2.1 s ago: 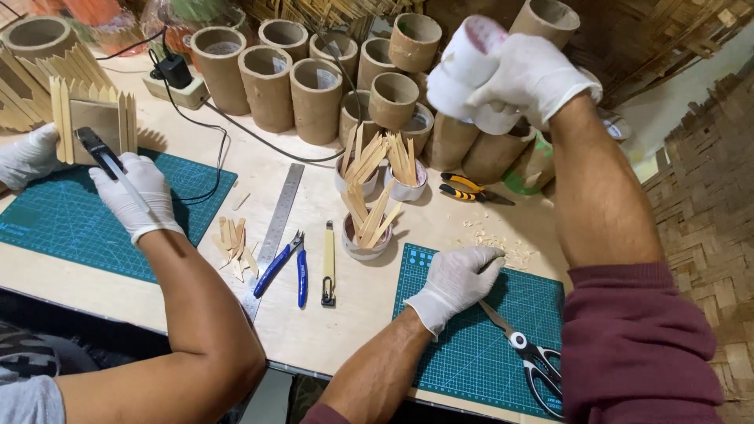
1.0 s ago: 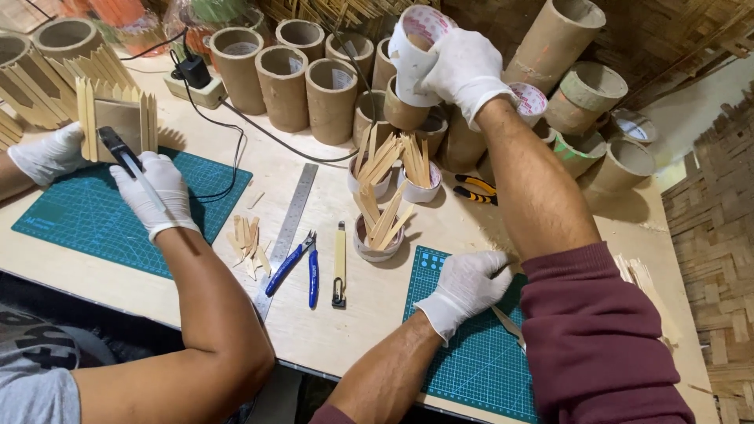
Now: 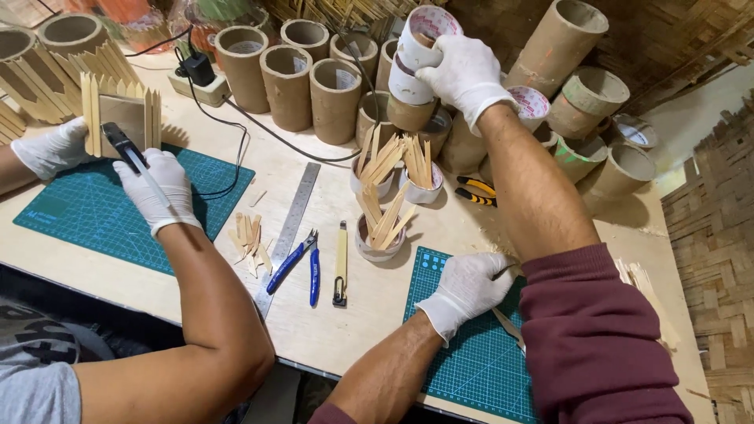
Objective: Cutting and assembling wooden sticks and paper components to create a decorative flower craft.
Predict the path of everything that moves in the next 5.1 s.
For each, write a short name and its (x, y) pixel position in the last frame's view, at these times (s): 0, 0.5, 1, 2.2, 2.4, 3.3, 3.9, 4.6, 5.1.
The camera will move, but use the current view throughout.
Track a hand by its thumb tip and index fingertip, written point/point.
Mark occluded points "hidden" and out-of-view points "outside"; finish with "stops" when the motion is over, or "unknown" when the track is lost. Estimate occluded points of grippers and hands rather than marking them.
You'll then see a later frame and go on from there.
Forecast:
white tape roll core: (426, 37) (421, 41) (422, 56) stops
black and white scissors: (516, 334) (516, 334) (516, 334) (533, 353) (535, 355) (531, 359) (525, 354) stops
left hand: (514, 268)/(509, 273) (516, 268)/(518, 259) (493, 244)/(497, 234) (492, 346)/(501, 342) (487, 342)/(496, 337) (514, 343)/(521, 335) (500, 286)/(514, 278) (511, 291)/(519, 275) (525, 301)/(528, 290)
right hand: (421, 73)/(434, 63) (427, 63)/(445, 11) (587, 312)/(573, 279) (547, 391)/(563, 371) (550, 392)/(566, 378) (556, 393)/(566, 388) (660, 361)/(673, 361) (690, 362)/(691, 359) (581, 307)/(574, 301)

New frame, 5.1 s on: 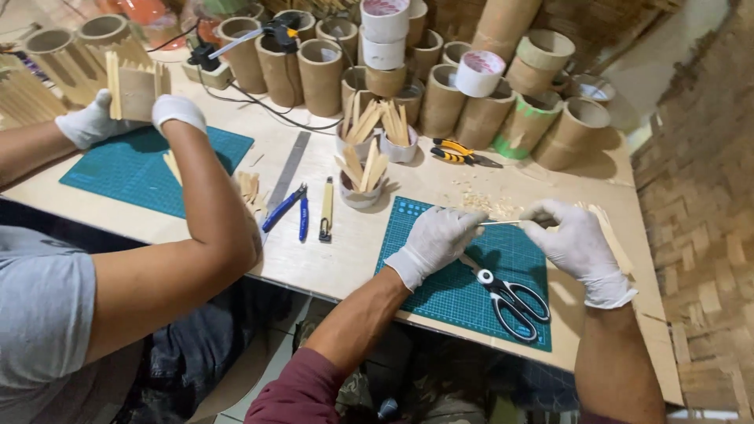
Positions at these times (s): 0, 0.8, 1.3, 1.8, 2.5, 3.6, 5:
left hand: (480, 227)/(482, 217) (478, 217)/(474, 221) (481, 223)/(477, 224) (482, 223)/(473, 229) (303, 184)/(314, 192) (266, 188)/(264, 183) (439, 211)/(436, 200)
right hand: (523, 224)/(520, 222) (503, 213)/(497, 202) (499, 228)/(488, 212) (499, 214)/(492, 210) (510, 203)/(499, 210) (495, 205)/(489, 213) (488, 212)/(489, 199)

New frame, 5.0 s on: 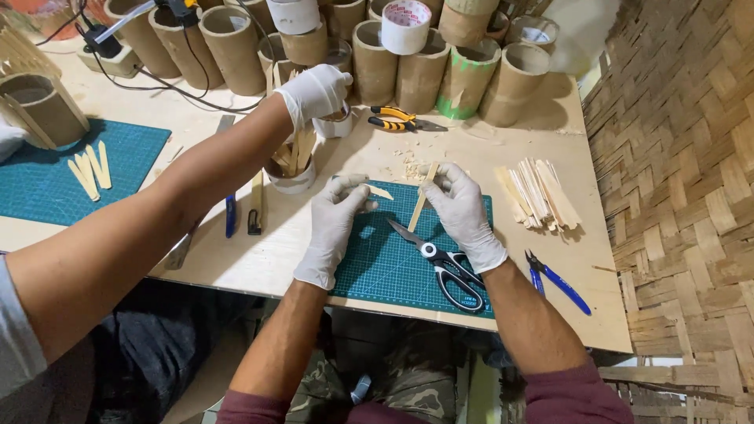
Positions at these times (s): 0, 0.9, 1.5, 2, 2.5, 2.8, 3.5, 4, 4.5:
long wooden craft stick: (422, 198) (420, 197) (421, 193) (420, 189) (421, 191) (419, 192) (406, 188) (412, 193) (427, 182)
short wooden stick piece: (379, 192) (381, 186) (396, 199) (402, 202) hidden hidden hidden hidden hidden
left hand: (367, 188)/(365, 176) (384, 198)/(381, 191) (396, 210)/(393, 207) (400, 215)/(398, 212) (409, 220)/(405, 213) (411, 220)/(409, 205) (408, 218)/(403, 203) (406, 215)/(399, 200) (413, 223)/(410, 200)
right hand: (420, 182)/(421, 168) (422, 183)/(423, 176) (428, 180)/(432, 175) (427, 179)/(430, 175) (411, 188)/(422, 177) (409, 190)/(416, 179) (429, 195)/(418, 166) (395, 208)/(397, 196) (412, 198)/(411, 195)

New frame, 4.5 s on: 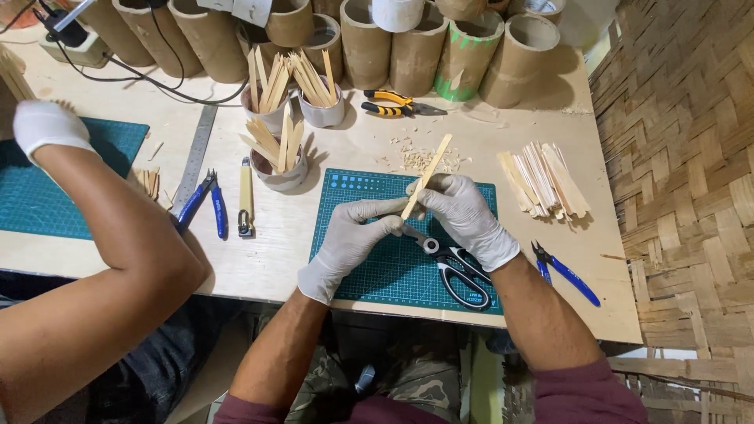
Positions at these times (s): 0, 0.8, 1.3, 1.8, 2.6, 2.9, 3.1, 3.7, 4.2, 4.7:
white tape roll core: (214, 4) (214, 4) (214, 4) (214, 4) (214, 4) outside outside outside outside outside
long wooden craft stick: (426, 177) (422, 183) (416, 190) (409, 180) (417, 250) stops
short wooden stick piece: hidden hidden hidden hidden (402, 194) (424, 181) (425, 179) (424, 182) (422, 184) (428, 182)
left hand: (413, 222)/(408, 197) (410, 223)/(394, 179) (411, 216)/(402, 199) (401, 206)/(397, 196) (397, 196)/(389, 180) (257, 7)/outside outside outside outside outside
right hand: (411, 193)/(410, 190) (400, 199)/(401, 190) (394, 205)/(397, 193) (395, 198)/(403, 194) (404, 187)/(402, 181) (423, 172)/(423, 173) (422, 173)/(424, 171) (423, 174)/(423, 172) (419, 177)/(420, 173) (428, 175)/(429, 159)

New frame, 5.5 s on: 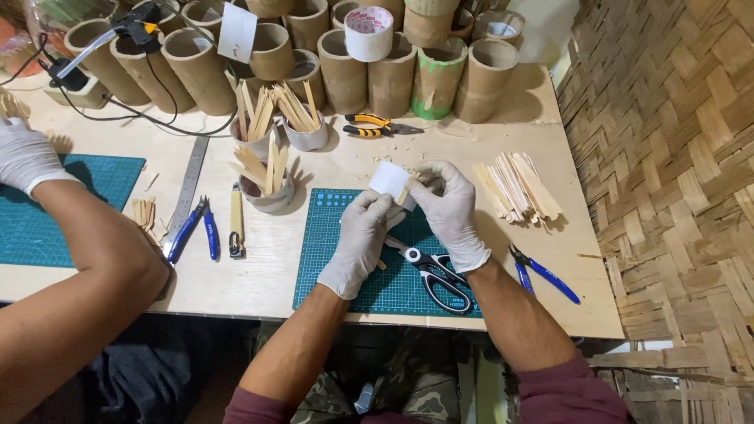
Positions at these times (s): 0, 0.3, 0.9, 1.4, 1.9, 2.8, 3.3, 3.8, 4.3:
white tape roll core: (392, 185) (397, 180) (359, 165) (384, 171) (387, 176) (382, 177) (398, 174) stops
short wooden stick piece: (404, 192) (406, 186) (365, 172) (391, 183) (396, 184) (394, 186) (391, 183) (375, 179) (378, 180)
left hand: (393, 192)/(385, 203) (399, 196)/(389, 196) (368, 177)/(357, 174) (392, 192)/(382, 181) (379, 191)/(380, 178) (381, 183)/(378, 190) (394, 195)/(381, 189) (378, 187)/(373, 187) (383, 189)/(374, 182)
right hand: (406, 180)/(416, 169) (405, 178)/(415, 167) (392, 196)/(406, 158) (390, 201)/(392, 157) (388, 204)/(402, 157) (386, 205)/(403, 161) (395, 201)/(392, 165) stops

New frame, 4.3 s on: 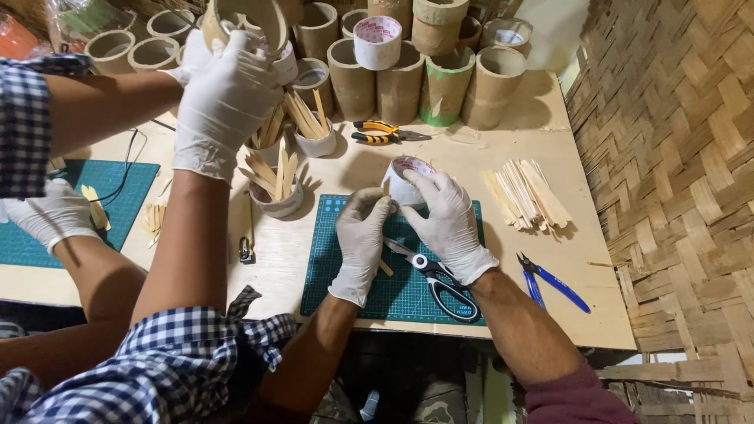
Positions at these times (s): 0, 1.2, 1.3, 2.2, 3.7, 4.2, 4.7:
white tape roll core: (409, 180) (401, 184) (400, 184) (397, 186) (185, 141) (180, 144) (176, 141)
short wooden stick piece: (386, 187) (407, 193) (408, 192) (407, 197) (171, 141) (166, 144) (163, 141)
left hand: (391, 196)/(382, 190) (397, 198)/(393, 186) (397, 198)/(393, 184) (403, 206)/(391, 185) (175, 150)/(173, 150) (170, 150)/(167, 149) (168, 149)/(164, 149)
right hand: (403, 207)/(406, 172) (420, 182)/(420, 184) (421, 181)/(420, 182) (414, 185)/(413, 176) (415, 192)/(414, 162) (413, 194)/(409, 167) (419, 193)/(413, 169)

